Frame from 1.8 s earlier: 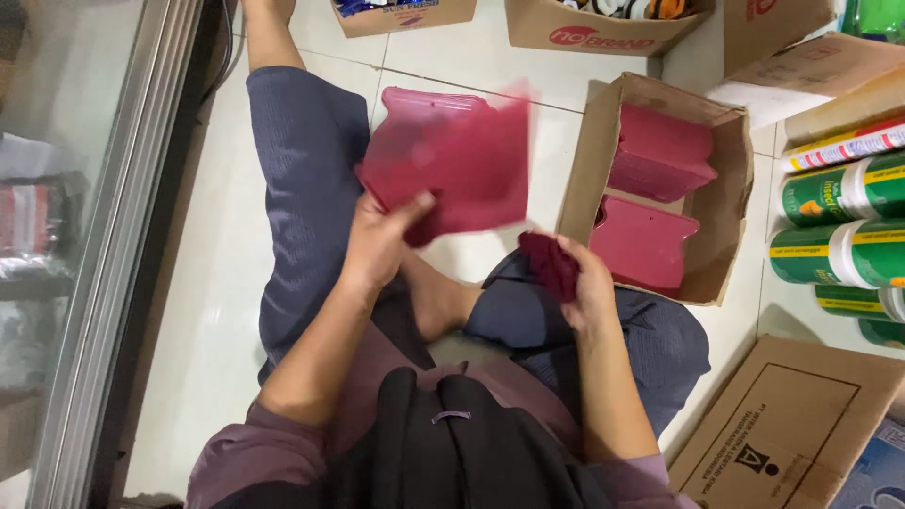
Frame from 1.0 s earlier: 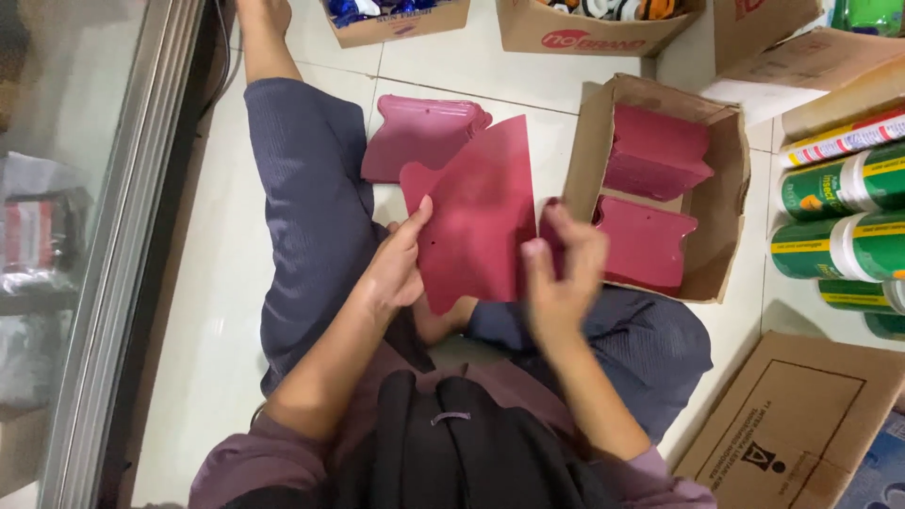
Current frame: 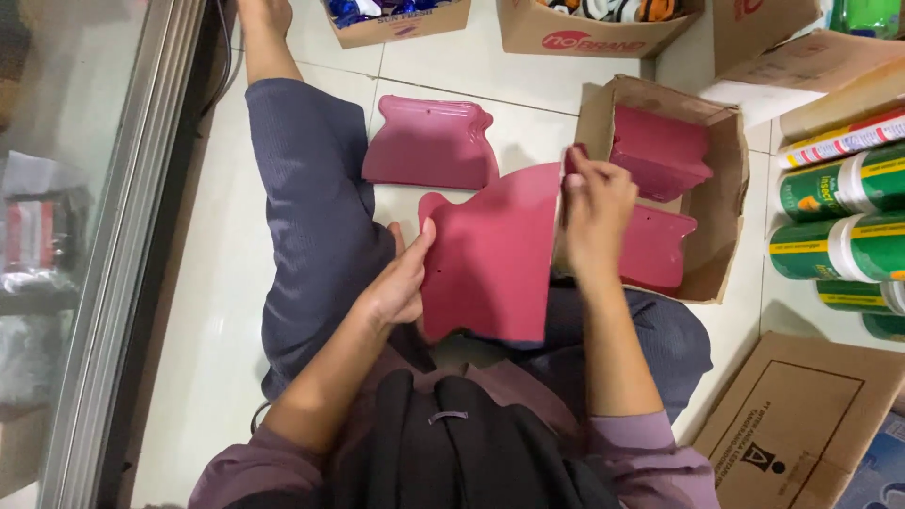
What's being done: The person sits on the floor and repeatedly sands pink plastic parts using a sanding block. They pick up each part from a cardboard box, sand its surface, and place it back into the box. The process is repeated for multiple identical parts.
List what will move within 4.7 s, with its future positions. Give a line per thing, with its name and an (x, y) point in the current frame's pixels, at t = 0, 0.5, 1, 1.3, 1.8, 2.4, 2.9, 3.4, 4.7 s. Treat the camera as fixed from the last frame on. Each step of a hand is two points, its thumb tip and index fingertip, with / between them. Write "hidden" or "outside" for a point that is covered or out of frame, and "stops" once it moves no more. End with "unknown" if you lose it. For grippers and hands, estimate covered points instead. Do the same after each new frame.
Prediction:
dark red cloth: (574, 160) (447, 218) (455, 242) (536, 216) (553, 218) (653, 214) (769, 209) hidden (432, 226)
pink plastic scraper: (489, 257) (506, 231) (491, 207) (481, 201) (443, 176) (558, 185) (678, 229) (638, 242) (638, 242)
pink plastic scraper: (430, 143) (430, 143) (430, 143) (430, 143) (430, 143) (430, 143) (430, 143) (430, 143) (474, 205)
left hand: (437, 213)/(391, 218) (420, 209)/(463, 215) (424, 183)/(460, 184) (425, 173)/(478, 179) (366, 156)/(419, 155) (527, 228)/(490, 180) (428, 139)/(424, 97) (429, 163)/(409, 103) (404, 204)/(453, 227)
right hand: (575, 180)/(573, 153) (504, 212)/(502, 175) (444, 278)/(438, 251) (517, 241)/(532, 206) (546, 242)/(542, 218) (635, 224)/(637, 226) (749, 234)/(747, 226) (643, 232)/(655, 190) (424, 272)/(416, 240)

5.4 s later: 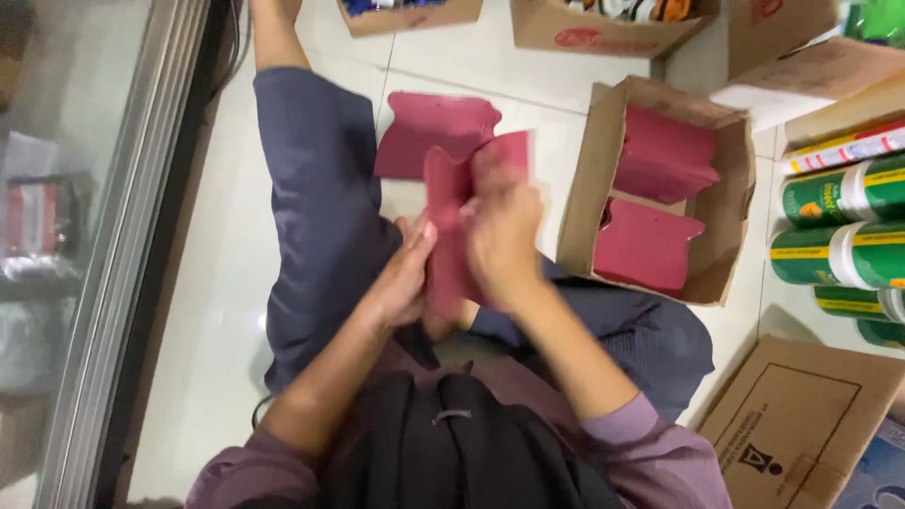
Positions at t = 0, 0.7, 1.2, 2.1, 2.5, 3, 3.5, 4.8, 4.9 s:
dark red cloth: (488, 158) (450, 179) (452, 227) (453, 252) (543, 266) (595, 277) (477, 244) (600, 202) (607, 183)
pink plastic scraper: (472, 221) (503, 216) (493, 190) (475, 175) (436, 167) (522, 250) (505, 226) (484, 231) (493, 227)
left hand: (449, 213)/(448, 193) (431, 213)/(397, 214) (434, 177)/(408, 198) (415, 178)/(456, 183) (413, 197)/(393, 170) (446, 219)/(477, 202) (466, 236)/(410, 222) (442, 226)/(410, 212) (443, 219)/(411, 210)
right hand: (484, 197)/(480, 164) (458, 223)/(440, 181) (449, 255)/(442, 221) (448, 292)/(441, 260) (550, 248)/(547, 241) (559, 256)/(560, 242) (502, 251)/(508, 205) (611, 199)/(617, 175) (613, 195)/(626, 162)

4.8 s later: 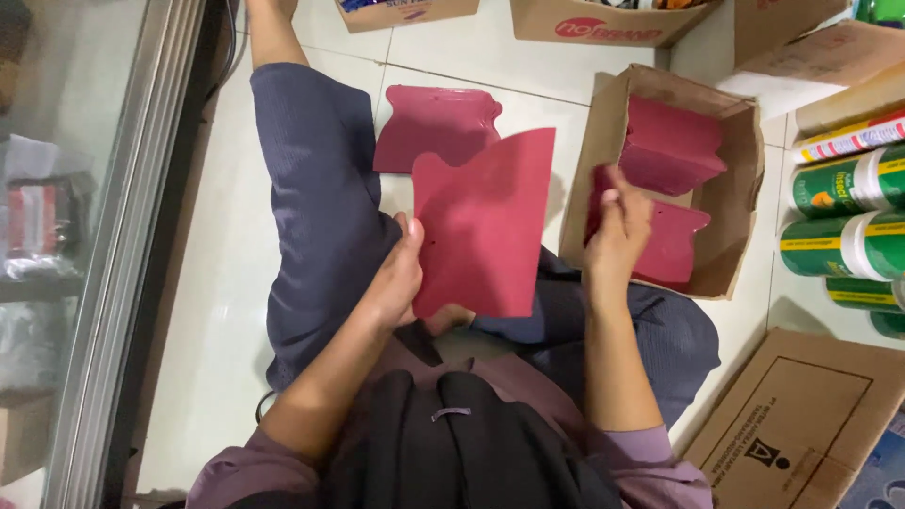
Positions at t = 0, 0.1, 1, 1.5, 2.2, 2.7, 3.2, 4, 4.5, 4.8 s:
dark red cloth: (600, 195) (606, 176) (486, 230) (496, 226) (689, 235) (799, 240) (668, 225) (683, 250) (463, 223) (495, 144)
pink plastic scraper: (481, 226) (490, 222) (471, 168) (438, 161) (571, 202) (702, 215) (650, 237) stops
pink plastic scraper: (433, 124) (433, 124) (433, 124) (433, 124) (433, 124) (433, 124) (433, 124) (537, 66) (605, 178) (517, 250)
left hand: (437, 222)/(406, 208) (437, 215)/(408, 206) (404, 175)/(451, 168) (392, 172)/(421, 158) (531, 238)/(501, 185) (446, 156)/(417, 116) (446, 138)/(423, 75) (449, 126)/(444, 115) (460, 170)/(471, 171) (481, 219)/(486, 187)
right hand: (612, 192)/(617, 167) (612, 188)/(625, 153) (476, 268)/(470, 238) (482, 244)/(478, 230) (657, 240)/(662, 243) (801, 223)/(796, 228) (649, 238)/(671, 188) (681, 227)/(692, 208) (444, 258)/(444, 221) (489, 185)/(480, 147)

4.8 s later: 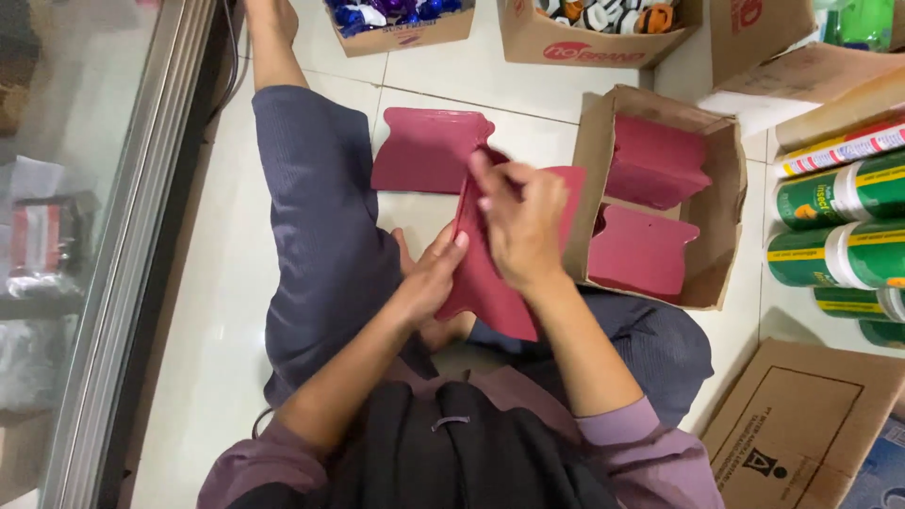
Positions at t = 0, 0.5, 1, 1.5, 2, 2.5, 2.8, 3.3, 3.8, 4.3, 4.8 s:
dark red cloth: (488, 160) (521, 169) (482, 204) (523, 218) (535, 263) (571, 290) (567, 252) (516, 190) (469, 215) (458, 220) (456, 251)
pink plastic scraper: (506, 247) (477, 240) (481, 200) (471, 186) (432, 161) (508, 247) (483, 231) (486, 252) (505, 234) (515, 253) (491, 213)
left hand: (476, 231)/(480, 201) (433, 229)/(439, 205) (426, 219)/(444, 188) (423, 186)/(456, 180) (391, 189)/(393, 174) (425, 223)/(428, 197) (434, 224)/(424, 215) (441, 232)/(404, 227) (461, 242)/(406, 231) (440, 247)/(407, 231) (430, 218)/(395, 223)
right hand: (483, 199)/(474, 163) (513, 204)/(523, 176) (468, 202)/(466, 237) (513, 240)/(514, 204) (537, 249)/(533, 242) (556, 244)/(548, 228) (581, 223)/(577, 218) (502, 220)/(510, 203) (481, 224)/(486, 201) (457, 219)/(472, 234) (483, 245)/(475, 212)

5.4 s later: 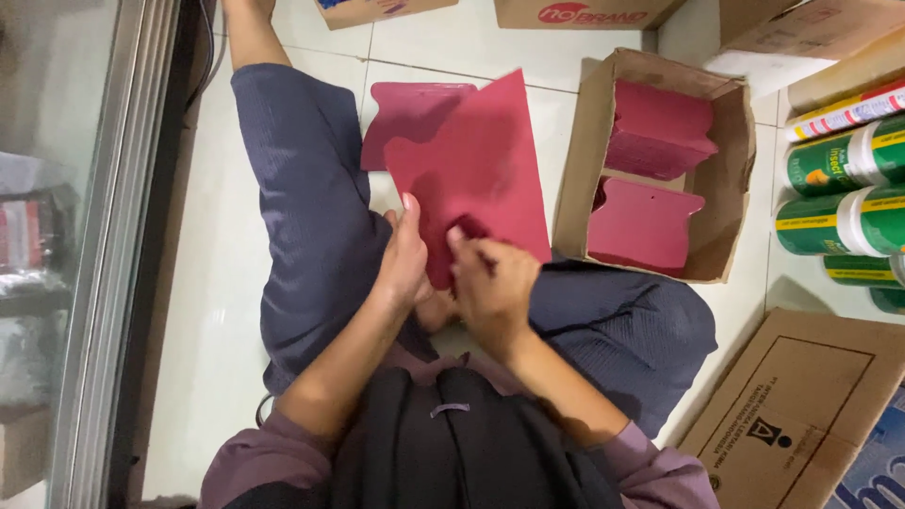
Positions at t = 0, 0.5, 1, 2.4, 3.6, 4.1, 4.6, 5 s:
dark red cloth: (468, 235) (486, 229) hidden (672, 218) (546, 268) (555, 265) (449, 193) (431, 191)
pink plastic scraper: (474, 178) (444, 155) (439, 181) (642, 223) stops
pink plastic scraper: (412, 119) (412, 119) (412, 119) (412, 119) (412, 119) (457, 110) (487, 204) (469, 239)
left hand: (399, 188)/(384, 207) (378, 159)/(425, 157) (444, 208)/(428, 212) (483, 222)/(479, 199) (427, 134)/(405, 90) (442, 137)/(438, 119) (443, 184)/(417, 194) (446, 194)/(401, 206)
right hand: (461, 261)/(458, 233) (475, 246)/(468, 230) (480, 273)/(482, 251) (660, 192)/(671, 177) (554, 259)/(533, 230) (561, 256)/(544, 223) (435, 239)/(432, 197) (431, 230)/(421, 205)

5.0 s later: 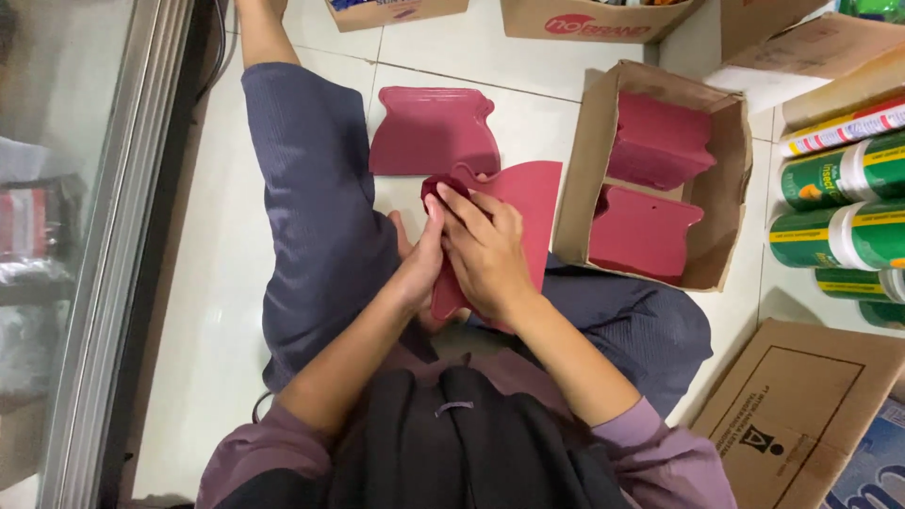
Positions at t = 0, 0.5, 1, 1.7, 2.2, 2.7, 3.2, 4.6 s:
dark red cloth: (443, 194) (584, 173) (444, 209) (469, 233) (540, 254) (591, 277) (526, 233) (447, 211)
pink plastic scraper: (502, 238) (462, 233) (475, 194) (471, 174) (428, 151) (522, 230) (479, 220) (502, 230)
left hand: (457, 197)/(409, 208) (409, 194)/(420, 180) (420, 181)/(446, 195) (408, 161)/(466, 163) (331, 169)/(361, 158) (437, 230)/(428, 186) (442, 217)/(393, 212) (406, 219)/(421, 211)
right hand: (441, 233)/(432, 207) (597, 173)/(594, 151) (445, 244)/(440, 217) (471, 269)/(463, 237) (541, 248)/(536, 230) (579, 239)/(572, 228) (529, 228)/(545, 204) (443, 247)/(441, 212)

